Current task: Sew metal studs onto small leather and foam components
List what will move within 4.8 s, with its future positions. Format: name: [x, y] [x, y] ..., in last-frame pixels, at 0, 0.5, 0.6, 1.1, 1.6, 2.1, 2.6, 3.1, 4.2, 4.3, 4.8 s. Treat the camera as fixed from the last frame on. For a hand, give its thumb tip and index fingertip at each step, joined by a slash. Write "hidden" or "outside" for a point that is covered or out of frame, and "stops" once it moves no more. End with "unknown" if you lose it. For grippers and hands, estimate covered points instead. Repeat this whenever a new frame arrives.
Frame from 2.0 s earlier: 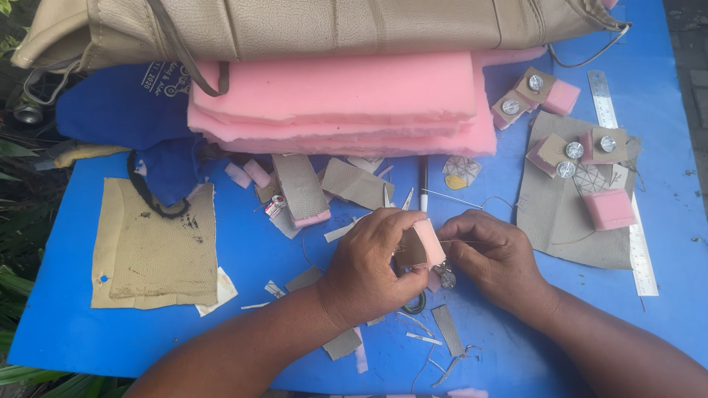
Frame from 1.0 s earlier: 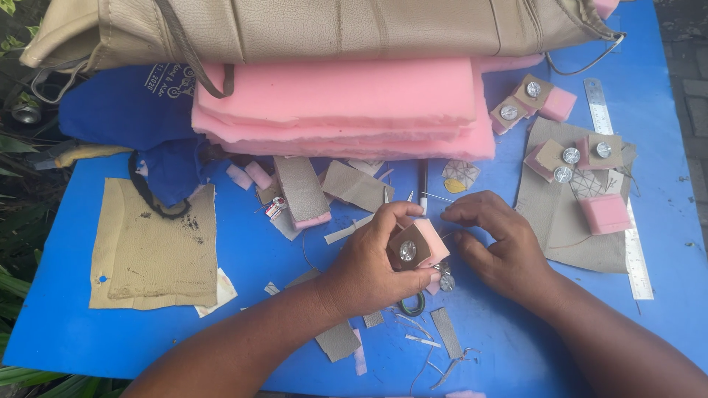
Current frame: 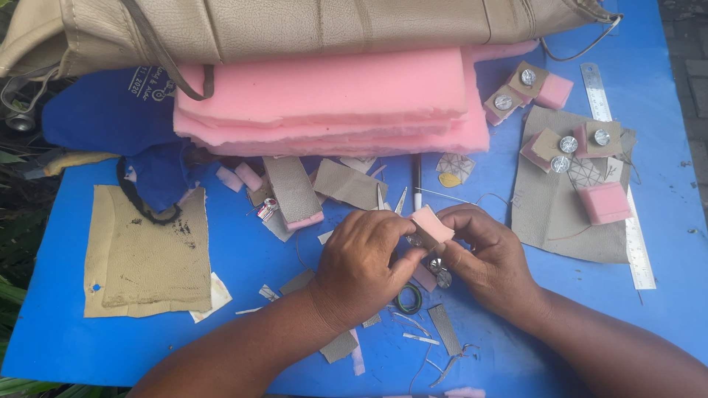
pink foam and leather square with metal stud: [429, 229] [427, 229] [429, 229] [409, 214] [424, 229] [430, 232] [426, 244] [424, 243] [430, 242] [428, 241] [414, 220]
left hand: [418, 251]/[411, 228] [417, 248]/[407, 234] [412, 250]/[401, 238] [399, 239]/[397, 225] [404, 250]/[405, 233] [418, 261]/[423, 237] [419, 248]/[420, 231] [424, 250]/[423, 230] [437, 268]/[430, 244] [433, 261]/[427, 245] [403, 224]/[403, 214]
right hand: [439, 239]/[436, 232] [440, 234]/[438, 229] [442, 229]/[439, 229] [472, 210]/[447, 198] [454, 219]/[448, 209] [426, 244]/[426, 242] [438, 232]/[433, 231] [431, 235]/[431, 233] [443, 225]/[440, 230] stops

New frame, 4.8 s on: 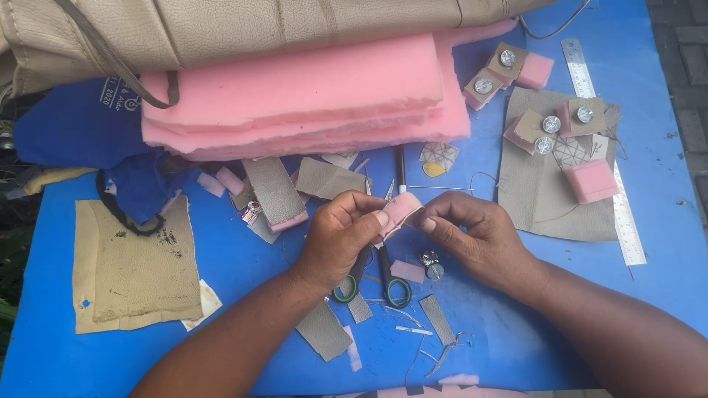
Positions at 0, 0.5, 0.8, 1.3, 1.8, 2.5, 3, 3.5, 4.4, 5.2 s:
pink foam and leather square with metal stud: [397, 213] [384, 204] [360, 183] [400, 232] [404, 243] [394, 230] [389, 233] [394, 232] [407, 223] [409, 223]
left hand: [386, 218]/[386, 208] [374, 208]/[374, 197] [348, 192]/[348, 179] [393, 245]/[388, 221] [394, 257]/[387, 225] [387, 249]/[389, 187] [374, 241]/[399, 205] [384, 248]/[398, 203] [402, 235]/[393, 221] [408, 250]/[402, 224]
right hand: [428, 215]/[424, 222] [413, 248]/[414, 226] [429, 219]/[427, 217] [428, 229]/[414, 213] [419, 252]/[417, 257] [429, 233]/[416, 221] [428, 228]/[427, 213] [414, 291]/[409, 286] [423, 248]/[438, 234] [431, 230]/[438, 227]

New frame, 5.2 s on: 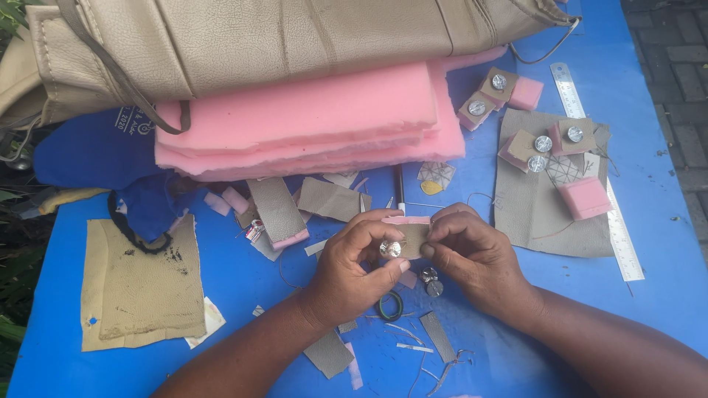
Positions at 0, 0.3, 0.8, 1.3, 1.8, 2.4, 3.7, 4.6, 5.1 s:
pink foam and leather square with metal stud: [406, 237] [404, 243] [404, 248] [405, 250] [404, 249] [404, 254] [405, 242] [410, 255] [401, 246]
left hand: [405, 263]/[398, 238] [406, 271]/[406, 238] [397, 267]/[401, 238] [401, 267]/[409, 241] [402, 259]/[403, 236] [405, 265]/[410, 246] [395, 256]/[398, 231] [397, 269]/[399, 244] [391, 264]/[396, 235]
right hand: [427, 243]/[434, 240] [423, 245]/[415, 240] [425, 241]/[418, 234] [415, 252]/[417, 256] [414, 248]/[412, 250] [411, 251]/[412, 257] [429, 246]/[415, 226] [421, 235]/[429, 237] [438, 227]/[432, 229]

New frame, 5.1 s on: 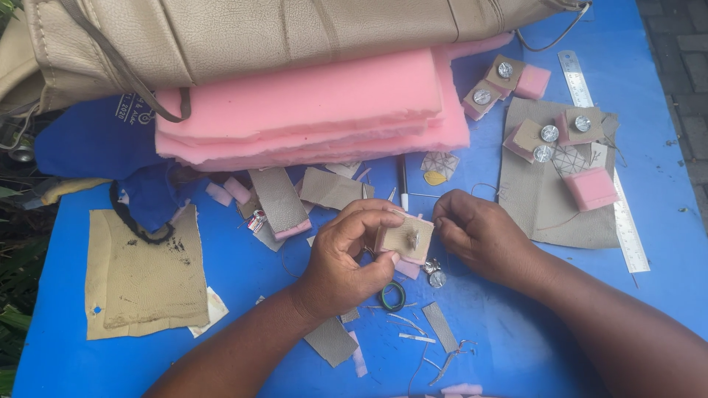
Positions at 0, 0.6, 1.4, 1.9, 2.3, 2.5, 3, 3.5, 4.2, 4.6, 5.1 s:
pink foam and leather square with metal stud: [405, 237] [400, 235] [419, 225] [416, 246] [407, 258] [410, 262] [405, 249] [411, 245] [410, 247] [408, 251] [411, 253]
left hand: [395, 255]/[400, 225] [387, 251]/[391, 212] [412, 259]/[402, 217] [411, 265]/[406, 207] [400, 274]/[414, 228] [406, 271]/[417, 237] [380, 257]/[397, 255] [403, 246]/[401, 243] [402, 246]/[401, 244] [398, 248]/[398, 247] [395, 247]/[403, 243]
right hand: [442, 218]/[436, 220] [436, 227]/[431, 226] [435, 230]/[423, 225] [418, 241]/[411, 237] [420, 244]/[410, 245] [423, 238]/[417, 238] [421, 233]/[412, 229] [434, 229]/[430, 218] [417, 240]/[424, 234] [406, 250]/[406, 250] [409, 237]/[410, 235]

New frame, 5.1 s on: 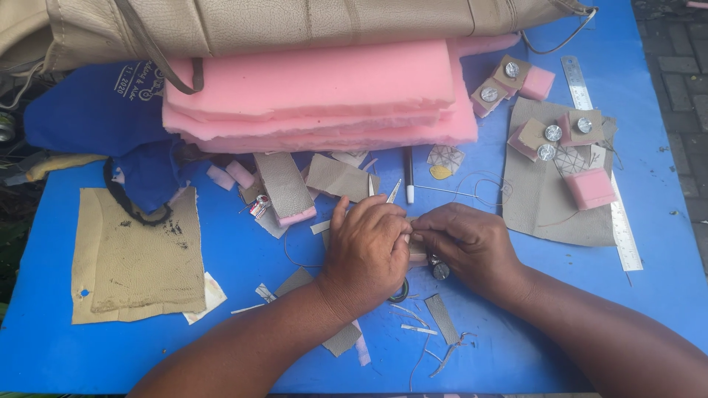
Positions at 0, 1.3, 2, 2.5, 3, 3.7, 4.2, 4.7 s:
pink foam and leather square with metal stud: [416, 244] [422, 232] [412, 238] [410, 227] [411, 239] [418, 256] [418, 245] [417, 235]
left hand: [401, 237]/[408, 234] [399, 250]/[400, 259] [407, 244]/[409, 213] [399, 232]/[400, 210] [398, 225]/[402, 219] [401, 245]/[401, 247] [403, 241]/[405, 242] [390, 245]/[393, 249]
right hand: [415, 228]/[417, 226] [435, 203]/[429, 203] [420, 275]/[433, 251] [427, 236]/[427, 236] [419, 238]/[412, 234] [414, 235]/[417, 232] [422, 239]/[412, 246] [438, 204]/[439, 207]

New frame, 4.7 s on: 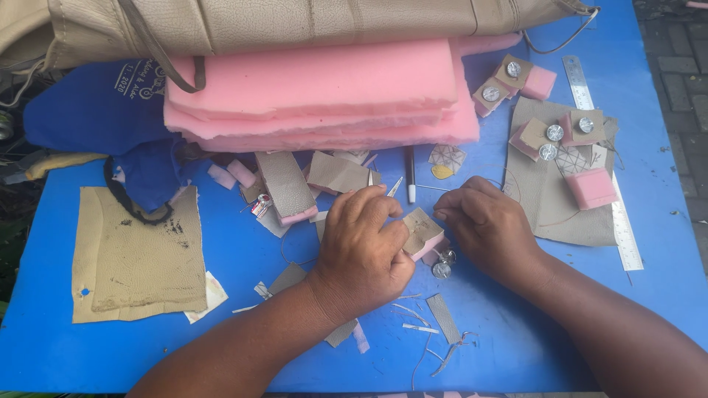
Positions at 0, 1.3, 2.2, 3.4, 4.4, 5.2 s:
pink foam and leather square with metal stud: [420, 233] [427, 229] [418, 225] [404, 233] [408, 243] [414, 242]
left hand: [393, 243]/[396, 248] [413, 254]/[414, 198] [409, 241]/[409, 205] [402, 253]/[423, 213] [403, 256]/[418, 229] [409, 259]/[421, 234]
right hand: [441, 203]/[443, 206] [442, 230]/[425, 215] [426, 237]/[427, 200] [446, 216]/[439, 213] [429, 236]/[433, 236] [404, 266]/[398, 261]

